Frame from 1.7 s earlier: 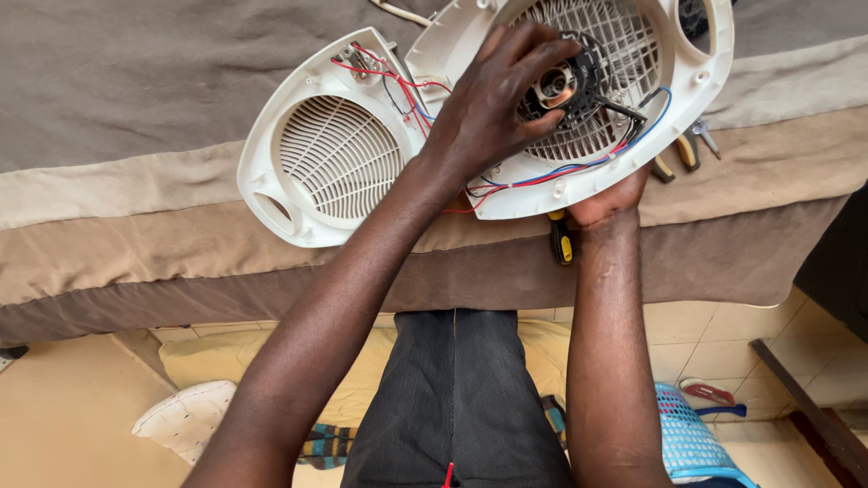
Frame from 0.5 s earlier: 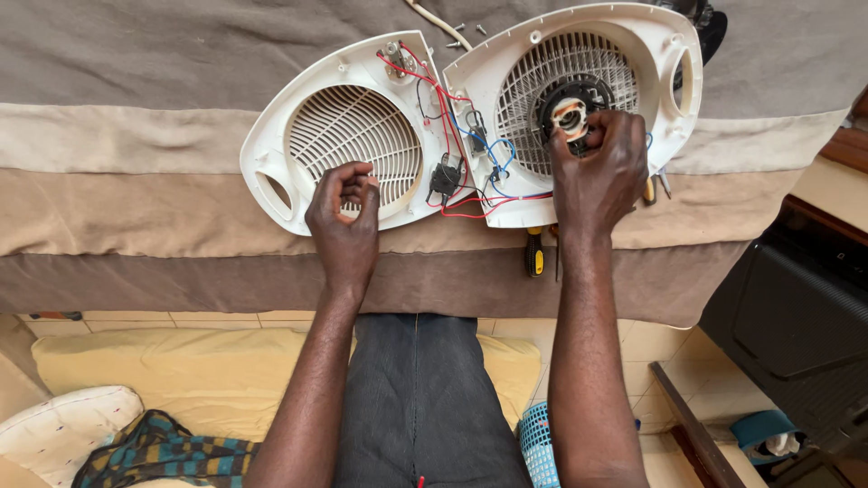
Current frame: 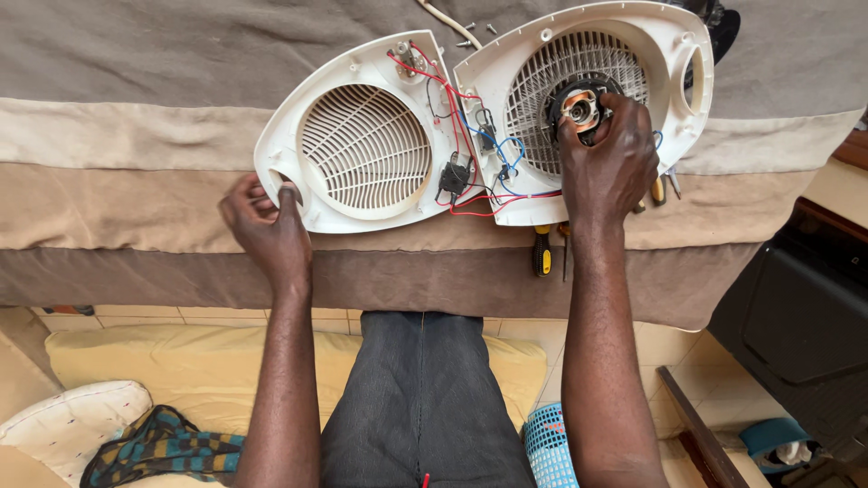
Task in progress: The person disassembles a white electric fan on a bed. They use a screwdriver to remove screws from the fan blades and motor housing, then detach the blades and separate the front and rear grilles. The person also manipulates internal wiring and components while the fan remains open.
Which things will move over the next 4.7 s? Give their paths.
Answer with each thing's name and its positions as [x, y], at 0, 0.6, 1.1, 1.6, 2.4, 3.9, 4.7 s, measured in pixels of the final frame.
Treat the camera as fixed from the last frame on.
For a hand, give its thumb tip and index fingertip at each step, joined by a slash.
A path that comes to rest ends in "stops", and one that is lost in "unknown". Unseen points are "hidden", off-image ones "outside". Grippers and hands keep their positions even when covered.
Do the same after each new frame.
white fan housing half with motor: [580, 114] [569, 123] [523, 176] [465, 177] [490, 175] [481, 145] [481, 145]
white fan front grille half with switches: [364, 140] [348, 124] [295, 145] [261, 144] [283, 124] stops
yellow and black screwdriver with red shaft: [541, 244] [541, 244] [541, 244] [541, 244] [563, 226] [533, 234] [482, 211]
left hand: [291, 191]/[260, 178] [261, 152]/[237, 109] [203, 178]/[190, 129] [170, 162]/[160, 114] [496, 209]/[493, 138] [393, 168]/[377, 141] [401, 172]/[382, 143]
right hand: [569, 127]/[606, 104] [598, 233]/[604, 226] [554, 249]/[562, 233] [503, 240]/[510, 225] [550, 230]/[569, 224] [540, 253]/[563, 237] [484, 236]/[501, 214]

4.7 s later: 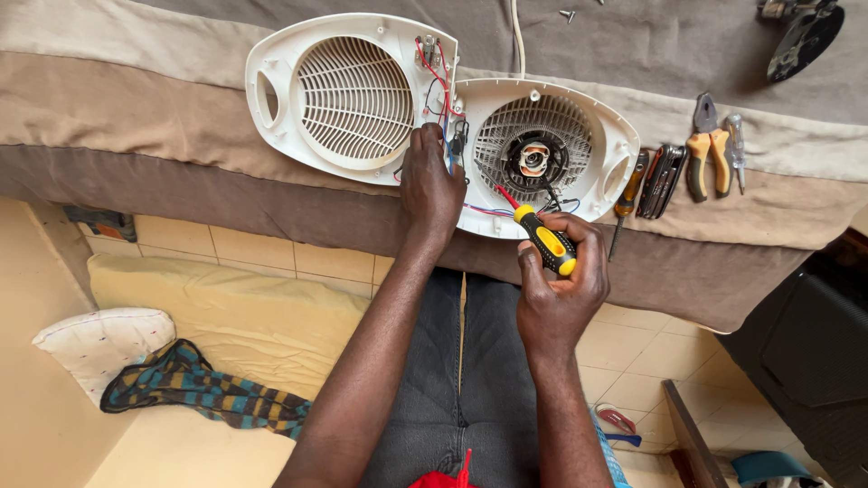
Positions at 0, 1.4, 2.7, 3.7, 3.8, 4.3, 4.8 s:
yellow and black screwdriver with red shaft: [533, 224] [498, 225] [498, 222] [449, 205] [444, 203] [436, 237] [413, 238]
right hand: [529, 246]/[550, 229] [488, 243]/[507, 229] [488, 243]/[507, 228] [414, 238]/[425, 223] [418, 247]/[420, 222] [406, 226]/[437, 199] [379, 240]/[396, 224]

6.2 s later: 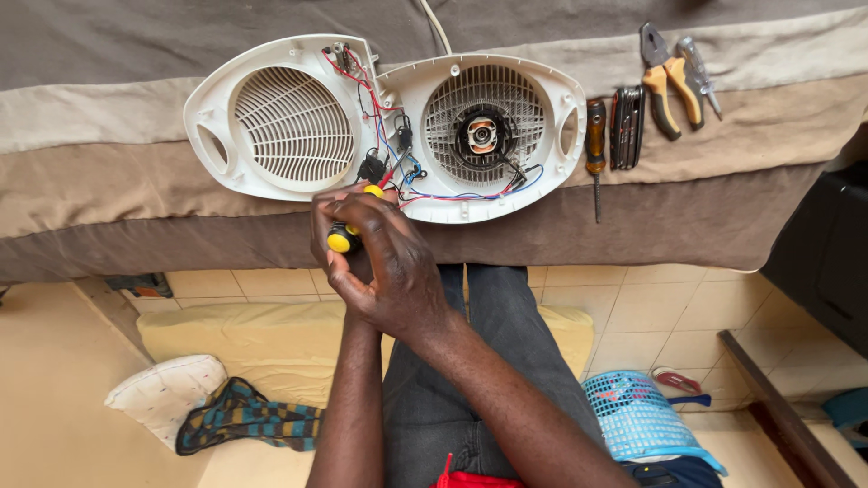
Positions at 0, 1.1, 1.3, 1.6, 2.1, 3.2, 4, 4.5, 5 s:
yellow and black screwdriver with red shaft: [366, 201] [416, 186] [421, 215] [443, 211] [444, 213] [429, 211] [435, 213] [448, 207] [437, 209]
left hand: [348, 202]/[359, 187] [375, 229]/[374, 197] [375, 231]/[379, 209] [413, 231]/[399, 204] [406, 228]/[399, 212] [426, 209]/[418, 186] [424, 197]/[415, 171] [408, 200]/[404, 173] [398, 202]/[392, 190]
right hand: [332, 257]/[333, 212] [380, 245]/[385, 210] [369, 258]/[374, 224] [385, 253]/[409, 224] [395, 255]/[418, 210] [397, 266]/[410, 222] [383, 270]/[403, 231] [385, 261]/[413, 219] [376, 277]/[401, 233]

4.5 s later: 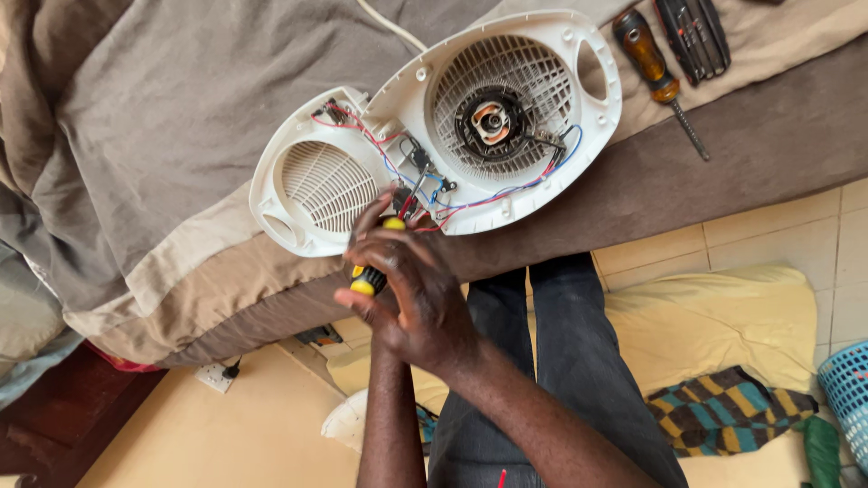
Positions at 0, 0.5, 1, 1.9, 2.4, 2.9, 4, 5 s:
white fan housing half with motor: [496, 123] [496, 123] [496, 123] [496, 123] [496, 123] [449, 140] [383, 154] [412, 140]
white fan front grille half with switches: [328, 178] [328, 178] [328, 178] [328, 178] [328, 178] [316, 174] [228, 62] [228, 62]
yellow and black screwdriver with red shaft: [389, 233] [382, 238] [400, 235] [566, 301] [606, 18] [588, 60] [498, 280] outside
left hand: [388, 227]/[392, 199] [382, 230]/[385, 218] [421, 217]/[410, 214] [413, 217]/[403, 186] [404, 216]/[407, 210] [357, 212]/[371, 204] [335, 117]/[323, 118] [344, 79]/[313, 60]
right hand: [334, 298]/[349, 256] [334, 313]/[341, 271] [369, 312]/[363, 264] [587, 322]/[578, 272] [550, 33]/[573, 1] [565, 75]/[554, 69] [475, 214]/[476, 210] outside

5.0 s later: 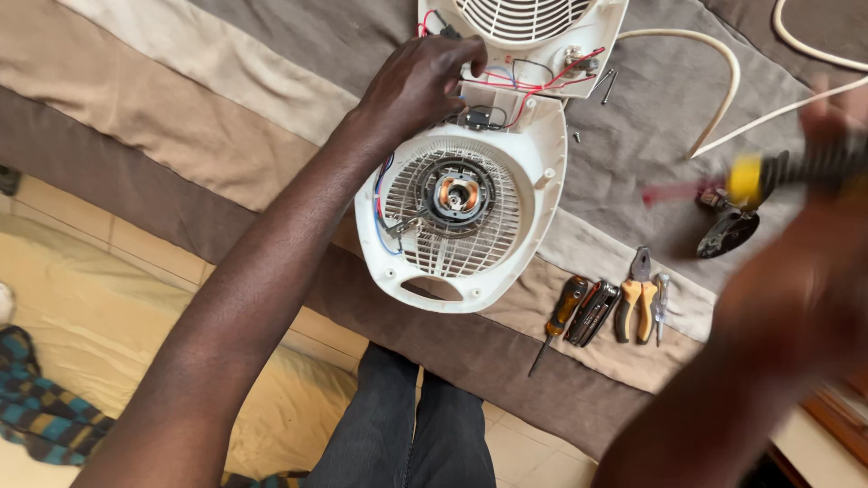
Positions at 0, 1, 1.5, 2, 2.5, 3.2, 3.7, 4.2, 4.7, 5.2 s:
white fan housing half with motor: [461, 198] [469, 200] [465, 203] [466, 202] [467, 203] [463, 206] [461, 211] [455, 213] [461, 222] [484, 220]
white fan front grille half with switches: [522, 27] [522, 27] [522, 27] [522, 27] [522, 27] [522, 27] [522, 27] [522, 27] [522, 27] [511, 76]
yellow and black screwdriver with red shaft: [753, 178] [597, 67] [558, 38] [567, 44] [564, 45] [575, 54] [609, 96] [602, 128] [603, 154] [611, 143]
left hand: [456, 102]/[468, 71] [456, 96]/[465, 77] [458, 102]/[464, 80] [459, 98]/[466, 79] [458, 99]/[467, 79] [458, 106]/[464, 85] [461, 111]/[469, 89] [451, 152]/[415, 58] [460, 146]/[414, 93] [465, 137]/[435, 106]

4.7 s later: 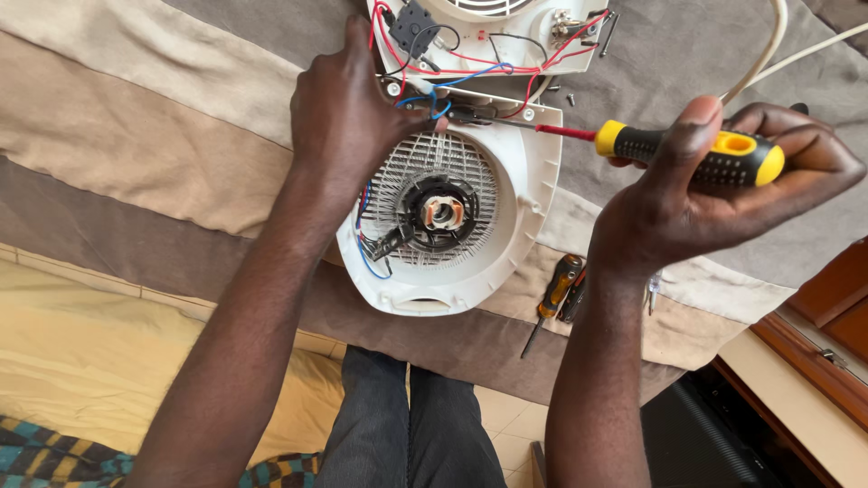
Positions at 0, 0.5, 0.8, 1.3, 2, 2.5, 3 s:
white fan housing half with motor: [448, 209] [472, 202] [471, 200] [465, 199] [466, 201] [463, 201] [452, 208]
white fan front grille half with switches: [486, 30] [513, 34] [513, 36] [511, 38] [515, 41] [515, 41] [520, 35]
yellow and black screwdriver with red shaft: [631, 142] [636, 121] [653, 113] [653, 101] [648, 94] [646, 82] [635, 49]
left hand: [440, 113]/[376, 44] [444, 99]/[404, 59] [440, 91]/[408, 43] [434, 84]/[407, 41] [433, 84]/[407, 40] [431, 86]/[405, 43] [433, 90]/[400, 43]
right hand: [711, 115]/[818, 128] [714, 91]/[768, 120] [725, 92]/[795, 100] [732, 76]/[816, 70] [732, 71]/[806, 69] [724, 57]/[791, 38] [672, 69]/[714, 44]

